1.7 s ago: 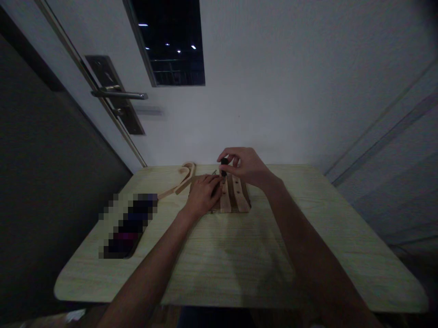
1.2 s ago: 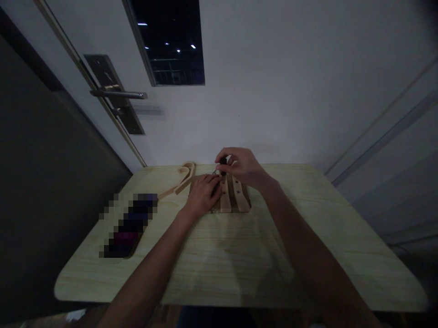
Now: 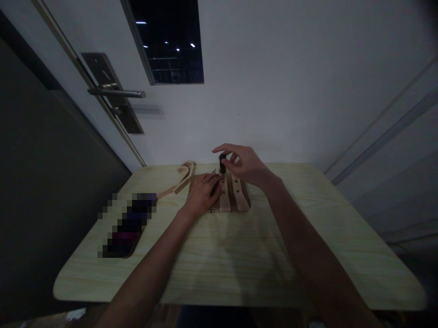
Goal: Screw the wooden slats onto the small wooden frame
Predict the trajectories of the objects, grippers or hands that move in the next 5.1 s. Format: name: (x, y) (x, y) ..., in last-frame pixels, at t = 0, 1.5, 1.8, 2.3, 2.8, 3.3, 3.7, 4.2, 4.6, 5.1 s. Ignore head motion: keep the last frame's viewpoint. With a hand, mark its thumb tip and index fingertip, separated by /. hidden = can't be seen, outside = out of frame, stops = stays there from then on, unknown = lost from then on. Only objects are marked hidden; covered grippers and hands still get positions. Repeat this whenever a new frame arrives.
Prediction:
right hand: (225, 161)/(212, 154) (214, 164)/(219, 159) (223, 161)/(212, 157) (218, 165)/(216, 159) (214, 163)/(221, 159) (222, 164)/(214, 157) (213, 165)/(224, 162) (222, 164)/(215, 158) (215, 165)/(223, 162) (222, 164)/(216, 160)

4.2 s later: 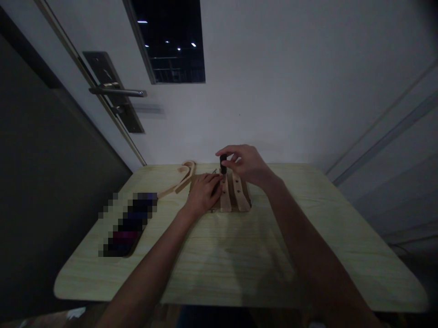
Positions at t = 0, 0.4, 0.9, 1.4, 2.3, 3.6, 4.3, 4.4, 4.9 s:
right hand: (223, 163)/(215, 158) (215, 165)/(223, 162) (223, 164)/(217, 160) (214, 167)/(229, 162) (220, 163)/(220, 160) (218, 162)/(219, 156) (215, 164)/(220, 160) (213, 164)/(224, 161) (222, 166)/(213, 165)

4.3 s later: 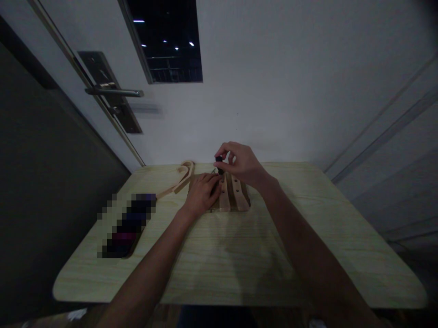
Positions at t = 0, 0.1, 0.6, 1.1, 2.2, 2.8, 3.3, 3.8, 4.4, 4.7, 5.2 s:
right hand: (214, 164)/(218, 160) (211, 164)/(222, 161) (220, 165)/(212, 164) (208, 168)/(216, 168) (215, 165)/(224, 164) (226, 166)/(210, 159) (218, 164)/(215, 160) (215, 167)/(211, 160) (209, 170)/(223, 165) (214, 168)/(222, 163) (223, 163)/(210, 155)

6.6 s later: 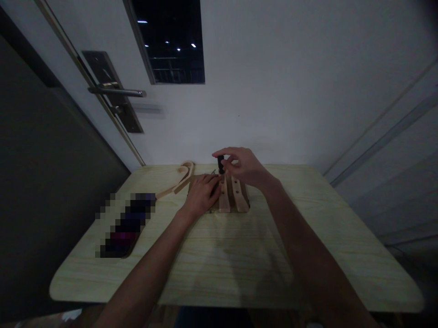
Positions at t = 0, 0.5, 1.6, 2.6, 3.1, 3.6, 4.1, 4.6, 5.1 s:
right hand: (223, 163)/(212, 158) (218, 165)/(216, 161) (219, 166)/(213, 161) (221, 165)/(207, 158) (216, 167)/(224, 166) (231, 163)/(217, 159) (221, 165)/(226, 163) (228, 165)/(220, 161) (220, 168)/(231, 164)

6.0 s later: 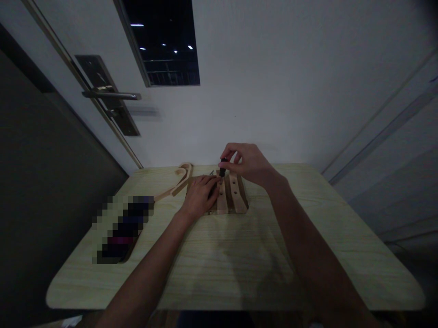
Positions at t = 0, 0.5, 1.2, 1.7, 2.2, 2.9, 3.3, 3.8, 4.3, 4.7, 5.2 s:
right hand: (219, 165)/(223, 162) (216, 166)/(216, 160) (218, 167)/(215, 163) (222, 163)/(213, 160) (209, 167)/(219, 164) (215, 167)/(218, 166) (207, 165)/(222, 165) (221, 164)/(212, 161) (214, 164)/(221, 162) (224, 166)/(216, 163) (211, 166)/(227, 164)

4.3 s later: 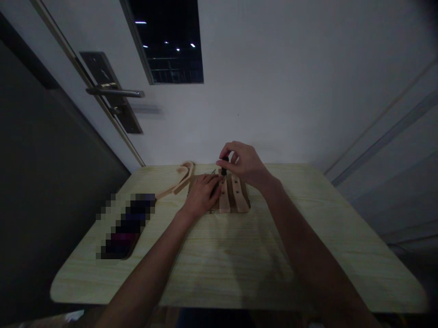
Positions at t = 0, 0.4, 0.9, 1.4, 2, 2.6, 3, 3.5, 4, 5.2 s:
right hand: (216, 163)/(222, 161) (225, 165)/(217, 162) (212, 164)/(229, 162) (223, 164)/(213, 159) (215, 166)/(224, 160) (221, 164)/(215, 161) (212, 173)/(228, 167) (223, 161)/(213, 157) (215, 166)/(225, 163) (217, 167)/(222, 163)

